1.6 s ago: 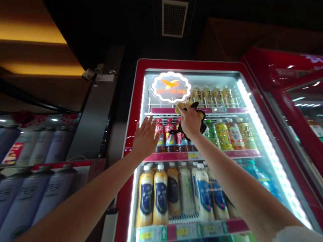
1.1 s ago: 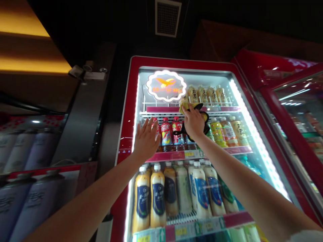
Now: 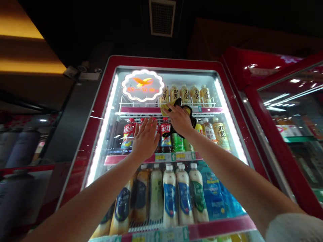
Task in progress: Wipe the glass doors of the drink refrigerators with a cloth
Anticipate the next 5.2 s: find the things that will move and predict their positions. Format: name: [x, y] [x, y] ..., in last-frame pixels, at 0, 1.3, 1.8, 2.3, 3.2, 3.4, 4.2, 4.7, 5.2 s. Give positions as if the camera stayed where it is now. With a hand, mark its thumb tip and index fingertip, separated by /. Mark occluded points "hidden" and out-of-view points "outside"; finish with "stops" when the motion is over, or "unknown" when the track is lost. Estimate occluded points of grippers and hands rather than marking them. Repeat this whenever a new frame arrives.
yellow and black cleaning cloth: [178, 114] [212, 116] [222, 109] [237, 111] [232, 123] [214, 119] [205, 137] [192, 135] [166, 138]
right hand: [173, 115]/[164, 108] [208, 112]/[200, 105] [218, 108]/[210, 101] [231, 110]/[223, 102] [224, 119]/[216, 113] [206, 116]/[199, 111] [194, 137]/[186, 134] [179, 135]/[172, 133] [157, 140]/[148, 139]

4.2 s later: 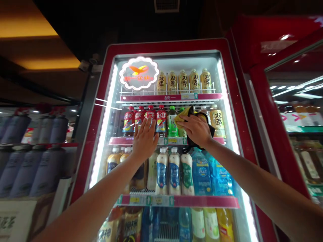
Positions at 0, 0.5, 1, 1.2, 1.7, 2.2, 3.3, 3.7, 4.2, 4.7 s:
yellow and black cleaning cloth: [193, 124] [181, 122] [156, 124] [162, 114] [153, 117] [140, 128] [116, 123] [104, 138] [105, 128] [103, 135]
left hand: [157, 134]/[156, 120] [142, 139]/[141, 125] [129, 136]/[129, 123] [124, 135]/[123, 121] [114, 144]/[112, 129] [105, 155]/[105, 139] [87, 173]/[88, 156] [85, 175]/[85, 158] [84, 177]/[73, 159] [72, 184]/[57, 164]
right hand: [182, 124]/[175, 121] [168, 122]/[162, 120] [147, 125]/[140, 125] [153, 112]/[149, 108] [141, 120]/[138, 114] [127, 130]/[122, 126] [104, 124]/[100, 123] [90, 137]/[86, 139] [91, 131]/[88, 133] [89, 136]/[87, 138]

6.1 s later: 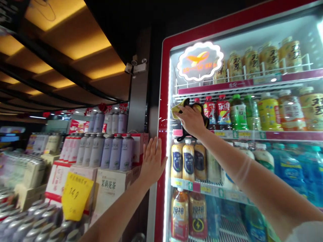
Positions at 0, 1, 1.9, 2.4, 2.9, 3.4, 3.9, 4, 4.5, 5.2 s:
yellow and black cleaning cloth: [189, 115] [198, 118] [220, 120] [232, 119] [251, 112] [275, 110] [294, 109] outside outside outside
left hand: [165, 157]/[159, 141] [170, 151]/[167, 136] [199, 142]/[196, 125] [206, 143]/[204, 125] [216, 142]/[215, 124] [231, 140]/[232, 122] [251, 139]/[252, 120] [254, 141]/[255, 121] [279, 146]/[283, 125] [317, 154]/outside
right hand: [181, 121]/[174, 116] [189, 123]/[182, 117] [211, 124]/[201, 116] [222, 122]/[212, 113] [241, 114]/[231, 105] [261, 114]/[249, 105] [280, 113]/[264, 104] [300, 114]/[285, 102] outside/[316, 104] outside

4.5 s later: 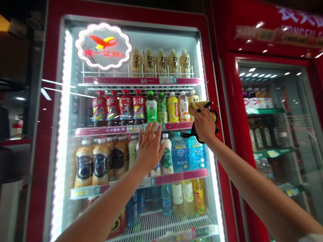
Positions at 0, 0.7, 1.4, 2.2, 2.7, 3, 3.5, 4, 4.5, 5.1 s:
yellow and black cleaning cloth: [203, 117] [213, 120] [218, 141] [197, 143] [183, 148] [178, 134] [159, 142] [156, 139] [150, 134] [131, 150]
left hand: [164, 142]/[162, 125] [183, 144]/[184, 127] [187, 157]/[190, 141] [169, 162]/[170, 145] [154, 165]/[153, 147] [146, 167]/[143, 149] [174, 152]/[164, 134] [166, 145]/[170, 132] [164, 142]/[166, 128] [151, 155]/[143, 136]
right hand: [194, 118]/[186, 108] [208, 118]/[199, 110] [213, 141]/[205, 133] [192, 145]/[182, 138] [178, 150]/[167, 144] [169, 137]/[162, 128] [176, 138]/[173, 126] [199, 148]/[193, 143] [197, 147]/[190, 142] [187, 164]/[178, 153]

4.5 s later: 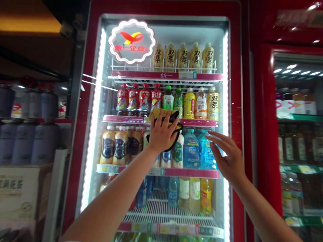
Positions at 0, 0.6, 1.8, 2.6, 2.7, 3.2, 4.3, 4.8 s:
yellow and black cleaning cloth: [165, 126] [146, 138] [129, 136] [92, 156] [90, 151] [89, 167] [105, 156] [126, 153]
left hand: [177, 135]/[180, 122] [163, 145]/[158, 127] [137, 147]/[137, 130] [104, 153]/[95, 140] [103, 149]/[95, 137] [101, 163]/[91, 150] [120, 156]/[109, 143] [142, 158]/[132, 141]
right hand: [212, 144]/[204, 138] [199, 159]/[191, 146] [147, 149]/[141, 141] [136, 157]/[130, 149] [135, 156]/[130, 147] [135, 173]/[133, 163] unknown

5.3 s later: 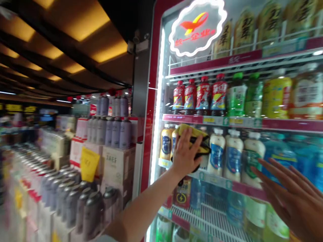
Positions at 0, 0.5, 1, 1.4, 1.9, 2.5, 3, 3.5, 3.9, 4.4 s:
yellow and black cleaning cloth: [191, 143] [211, 137] [235, 143] [266, 160] [299, 169] outside outside outside outside [299, 197]
left hand: [205, 158]/[205, 138] [224, 155]/[232, 136] [251, 158]/[259, 137] [277, 181]/[304, 162] [312, 194]/outside outside outside outside outside [313, 226]/outside

